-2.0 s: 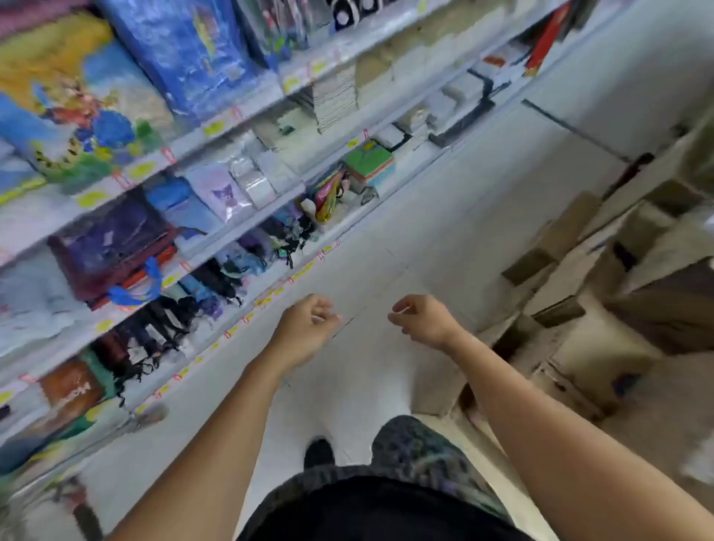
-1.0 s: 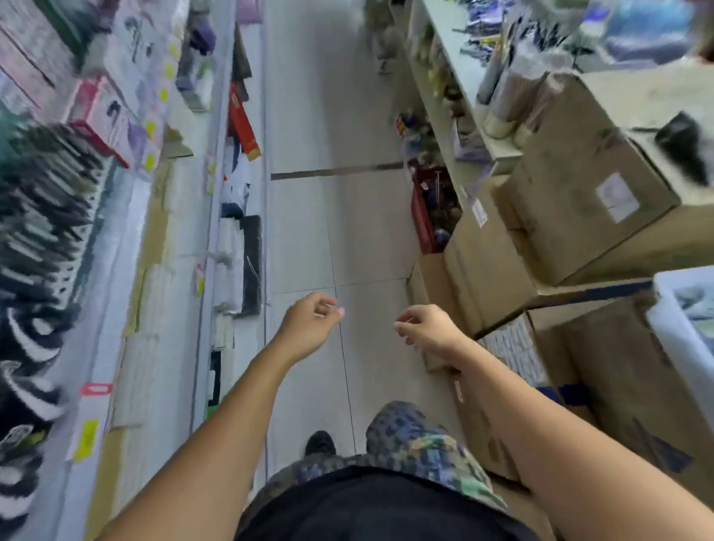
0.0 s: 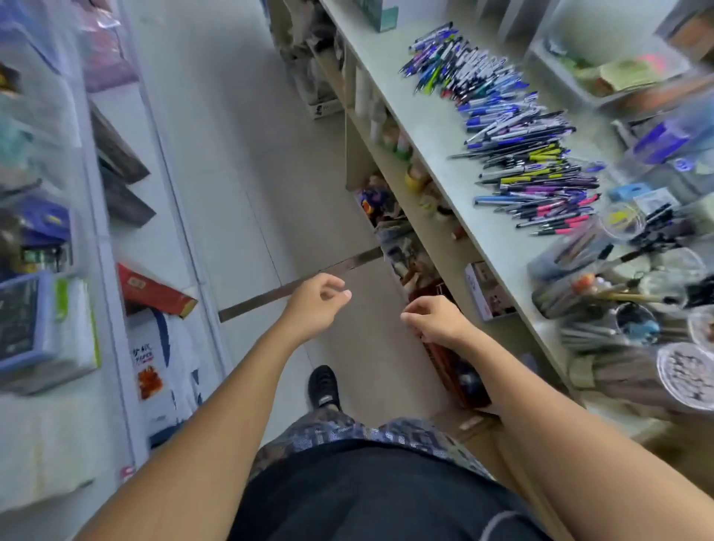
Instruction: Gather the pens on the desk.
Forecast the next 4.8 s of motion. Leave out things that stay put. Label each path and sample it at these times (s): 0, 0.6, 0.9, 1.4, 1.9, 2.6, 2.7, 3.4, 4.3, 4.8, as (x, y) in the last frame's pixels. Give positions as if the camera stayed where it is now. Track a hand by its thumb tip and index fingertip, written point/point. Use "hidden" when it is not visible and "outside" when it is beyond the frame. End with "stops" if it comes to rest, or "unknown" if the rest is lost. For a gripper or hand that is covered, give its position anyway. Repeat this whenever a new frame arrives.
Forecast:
pile of assorted pens: (508, 134) (508, 134) (508, 134) (496, 127) (487, 130) (490, 128) (490, 127) (488, 133) (490, 119) (495, 127)
left hand: (348, 290)/(345, 288) (426, 117)/(426, 119) (462, 96)/(460, 99) (475, 37)/(448, 6) (475, 57)/(447, 32) (510, 68)/(490, 58) (511, 68)/(492, 59) (489, 59)/(484, 61) (471, 85)/(459, 86) (542, 69)/(542, 56)
right hand: (402, 315)/(404, 319) (442, 139)/(441, 143) (474, 113)/(470, 120) (574, 164)/(584, 230) (564, 144)/(582, 205) (543, 104)/(549, 147) (543, 100)/(548, 144) (593, 131)/(591, 143) (613, 161)/(616, 163) (561, 156)/(576, 180)

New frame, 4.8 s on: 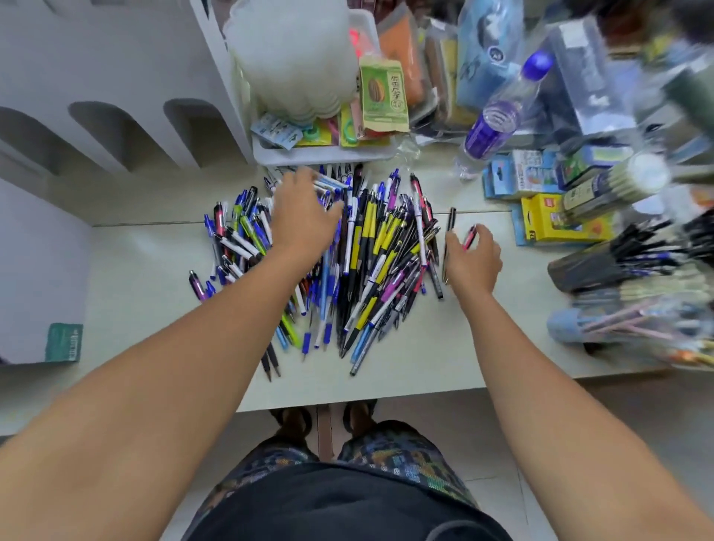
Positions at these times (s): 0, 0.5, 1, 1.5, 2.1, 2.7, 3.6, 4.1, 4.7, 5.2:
pile of assorted pens: (340, 257) (321, 260) (327, 250) (325, 252) (321, 253) (335, 250) (323, 245) (343, 251) (336, 255) (334, 242)
left hand: (338, 196)/(310, 178) (255, 245)/(226, 240) (282, 222)/(271, 214) (257, 233)/(232, 219) (268, 269)/(227, 254) (286, 273)/(236, 263) (193, 241)/(151, 239) (247, 218)/(226, 206) (215, 290)/(162, 284) (278, 305)/(239, 290)
right hand: (453, 234)/(477, 229) (379, 225)/(425, 221) (362, 216)/(405, 211) (397, 230)/(439, 226) (412, 260)/(452, 255) (451, 307)/(488, 318) (273, 247)/(309, 207) (443, 305)/(482, 328) (400, 302)/(442, 309) (393, 255)/(426, 265)

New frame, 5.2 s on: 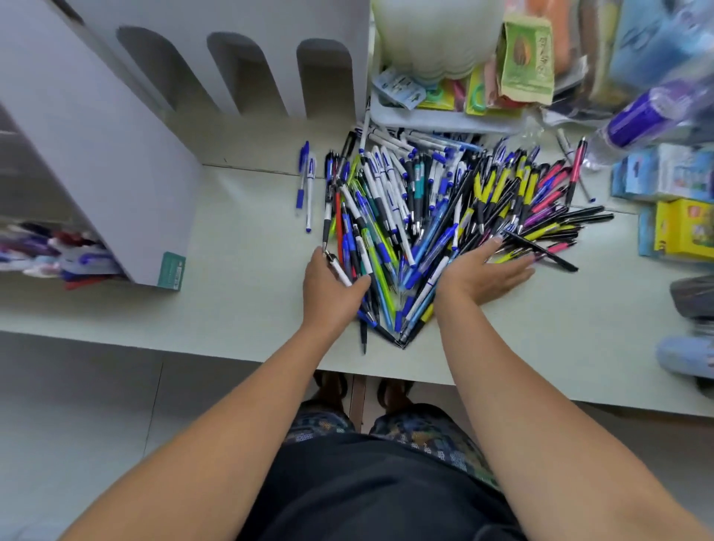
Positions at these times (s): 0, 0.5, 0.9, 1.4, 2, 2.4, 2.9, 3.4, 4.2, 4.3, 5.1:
pile of assorted pens: (435, 218) (444, 219) (435, 220) (439, 217) (439, 217) (439, 217) (439, 217) (439, 217) (444, 200) (451, 200) (463, 221)
handful of pink, purple and blue pens: hidden hidden (336, 255) (302, 270) (272, 258) (297, 248) (310, 259) (331, 234) (219, 262) (221, 260) (252, 236)
orange-red pen: hidden hidden hidden (297, 219) (281, 229) (302, 237) (328, 246) (343, 224) (194, 217) (199, 213) (214, 175)
pink pen with black grip: hidden hidden hidden hidden hidden hidden hidden hidden (224, 239) (227, 237) (255, 204)
purple pen with black grip: hidden hidden hidden (317, 254) (309, 264) (310, 256) hidden hidden (207, 241) (210, 239) (232, 209)
left hand: (374, 274)/(332, 251) (378, 262)/(333, 255) (350, 256)/(342, 249) (310, 265)/(316, 266) (285, 250)/(275, 248) (335, 221)/(279, 174) (320, 261)/(286, 215) (325, 259)/(314, 243) (245, 250)/(239, 253) (247, 249)/(242, 252) (278, 210)/(265, 219)
right hand: (501, 242)/(532, 258) (400, 266)/(398, 291) (357, 334)/(376, 325) (355, 272)/(374, 276) (322, 266)/(332, 266) (328, 262)/(332, 266) (338, 269)/(339, 267) (359, 273)/(357, 274) (274, 230)/(270, 187) (304, 229)/(307, 189) (326, 165)/(316, 157)

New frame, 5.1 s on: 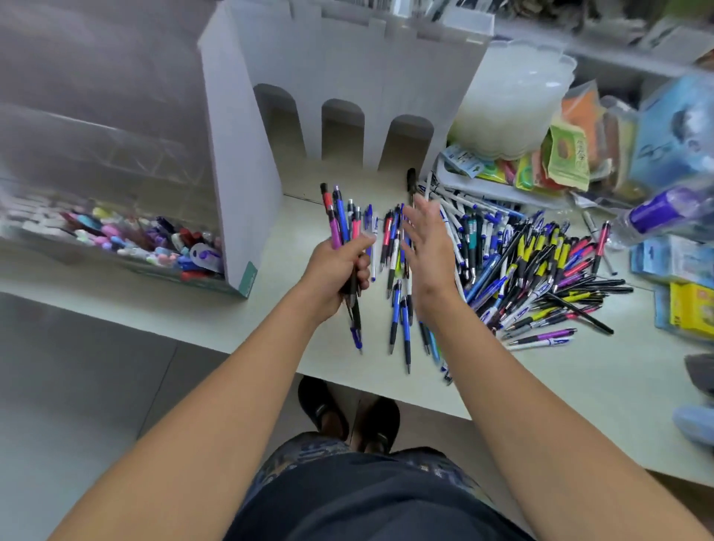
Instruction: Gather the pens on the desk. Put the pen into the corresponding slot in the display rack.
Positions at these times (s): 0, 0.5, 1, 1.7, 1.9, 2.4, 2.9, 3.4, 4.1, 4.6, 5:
pile of assorted pens: (508, 273) (467, 270) stops
handful of pink, purple and blue pens: (347, 257) (210, 321) (44, 375) outside outside outside outside outside outside outside outside
white pen with black grip: hidden hidden hidden (28, 219) (11, 184) outside outside stops
blue pen with black grip: hidden hidden hidden (17, 197) (4, 159) outside outside outside outside stops
orange-red pen: (328, 203) (140, 283) (45, 312) outside outside outside outside outside outside (68, 11) outside
pink pen with black grip: (356, 231) (202, 302) (71, 358) outside outside outside outside outside outside outside outside
purple pen with black grip: (336, 232) (180, 309) (48, 360) outside outside outside outside outside outside outside outside
left hand: (373, 239)/(362, 244) (231, 285)/(232, 310) (89, 378)/(92, 373) outside/(13, 227) outside outside outside outside outside outside outside
right hand: (426, 209)/(409, 202) (311, 278)/(265, 296) (44, 304)/(30, 281) (15, 176)/(3, 171) outside outside outside outside outside outside outside

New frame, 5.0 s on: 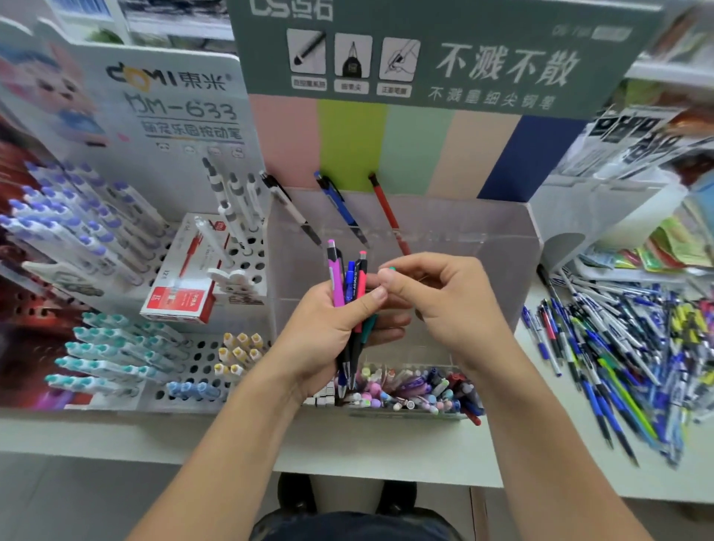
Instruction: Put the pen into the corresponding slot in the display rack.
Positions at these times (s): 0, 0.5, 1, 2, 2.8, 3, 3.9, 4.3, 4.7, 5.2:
handful of pink, purple and blue pens: (349, 307) (362, 300) (367, 303) (372, 273) hidden hidden hidden hidden hidden hidden
teal pen with black grip: (374, 312) (480, 192) (439, 213) stops
blue capped ballpoint pen: (350, 284) (363, 278) (381, 286) (499, 203) (487, 212) stops
pink pen with black grip: (360, 288) (374, 290) (379, 278) (388, 257) (354, 264) (378, 223) hidden hidden (288, 263) (295, 268)
purple pen with black grip: (336, 281) (352, 266) (365, 287) (361, 255) (315, 267) (283, 288) (321, 259) (346, 264) (323, 276) (323, 267)
left hand: (386, 290)/(400, 285) (377, 278)/(389, 282) (395, 302)/(402, 301) (386, 263)/(418, 253) (335, 266)/(353, 273) (284, 281)/(315, 280) (318, 278)/(325, 262) (308, 298)/(308, 279) (309, 305)/(309, 272) (303, 307)/(303, 270)
right hand: (380, 277)/(380, 275) (492, 168)/(485, 159) (374, 277)/(375, 275) (499, 182)/(499, 173) (372, 244)/(360, 238) (393, 206)/(382, 200) (320, 269)/(313, 256) (338, 265)/(341, 253) (337, 270)/(341, 254) (323, 266)/(325, 267)

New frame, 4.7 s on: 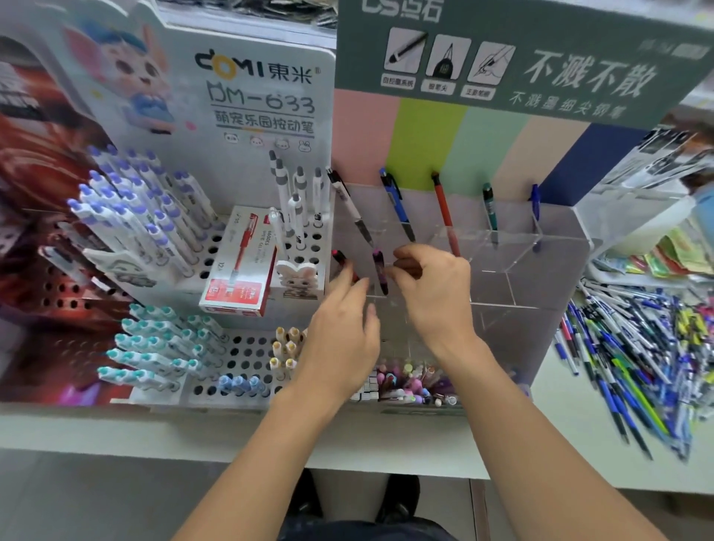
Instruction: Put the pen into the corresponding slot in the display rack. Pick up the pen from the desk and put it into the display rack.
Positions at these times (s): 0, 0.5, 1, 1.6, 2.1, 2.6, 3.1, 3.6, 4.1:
pile of assorted pens: (641, 351) (641, 351) (641, 351) (641, 351) (674, 345) outside stops
purple pen with black grip: (380, 272) (381, 264) (435, 307) hidden hidden hidden hidden hidden hidden
handful of green, white and blue pens: hidden hidden hidden hidden hidden (611, 387) (635, 408) (659, 390) (633, 350)
left hand: (368, 300)/(364, 268) (363, 302)/(361, 266) (559, 405)/(571, 401) (620, 398)/(559, 376) (658, 398)/(589, 364) (625, 384)/(597, 373) (642, 390)/(644, 396) (672, 391)/(671, 392) (634, 325)/(643, 330)
right hand: (391, 266)/(393, 251) (377, 262)/(377, 263) (615, 371)/(612, 376) (664, 409)/(671, 419) (701, 382)/(704, 390) (693, 392)/(700, 402) (683, 382)/(689, 390) (668, 333)/(650, 328) outside/(676, 342)

